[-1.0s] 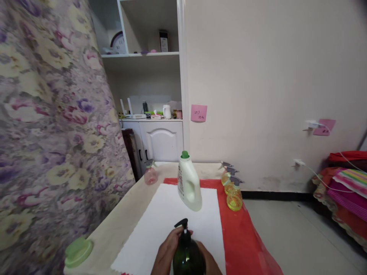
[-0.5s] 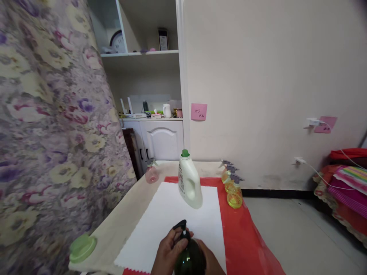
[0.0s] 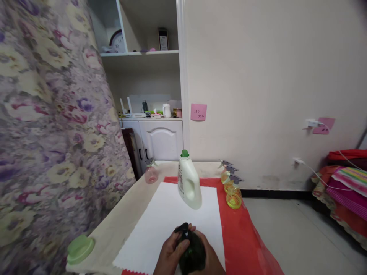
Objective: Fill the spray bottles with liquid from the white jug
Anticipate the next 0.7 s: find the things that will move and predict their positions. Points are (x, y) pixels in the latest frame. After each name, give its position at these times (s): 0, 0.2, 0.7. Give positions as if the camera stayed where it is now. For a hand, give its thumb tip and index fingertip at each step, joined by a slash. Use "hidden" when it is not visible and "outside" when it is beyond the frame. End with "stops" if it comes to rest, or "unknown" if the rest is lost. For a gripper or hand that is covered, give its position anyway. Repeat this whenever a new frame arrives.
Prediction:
left hand: (187, 239)/(190, 227) (190, 237)/(192, 224) (179, 235)/(183, 224)
right hand: outside/(189, 230) outside/(192, 227) outside/(198, 227)

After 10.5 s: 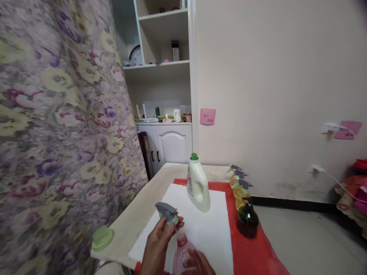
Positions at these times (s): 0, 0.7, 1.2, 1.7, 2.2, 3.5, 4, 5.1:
pink translucent bottle: (186, 258) (196, 251) (185, 240) (175, 230) (168, 228) (168, 221) (162, 226) (158, 231)
grey and green spray head with tube: (168, 212) (148, 197) (158, 208) (155, 214) stops
white jug with green spout: (198, 184) (198, 184) (198, 184) (198, 184) (198, 184) (195, 188) (196, 208) (203, 228)
left hand: (174, 221)/(176, 214) (154, 200)/(157, 196) (154, 214)/(158, 214) (147, 221)/(153, 214) (161, 217)/(167, 209) (171, 219)/(174, 211) (167, 218)/(171, 214) (167, 219)/(171, 215)
right hand: (195, 249)/(187, 258) (205, 242)/(195, 251) unknown

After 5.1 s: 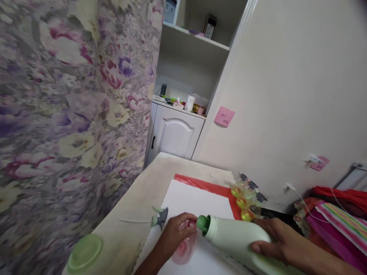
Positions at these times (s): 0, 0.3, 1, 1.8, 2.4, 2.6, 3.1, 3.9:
white jug with green spout: (248, 246) (248, 246) (249, 245) (253, 245) (254, 245) (254, 245) (256, 244) (257, 243)
right hand: (253, 246)/(254, 246) (250, 245)/(255, 244) (247, 240)/(255, 239) (247, 238)/(256, 236) stops

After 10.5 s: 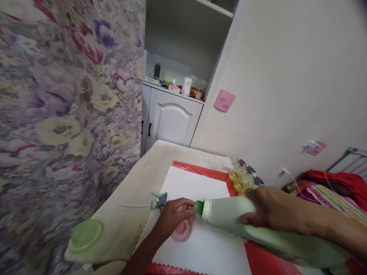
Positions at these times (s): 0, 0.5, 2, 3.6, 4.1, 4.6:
white jug with green spout: (258, 226) (258, 226) (259, 226) hidden (247, 231) (202, 176)

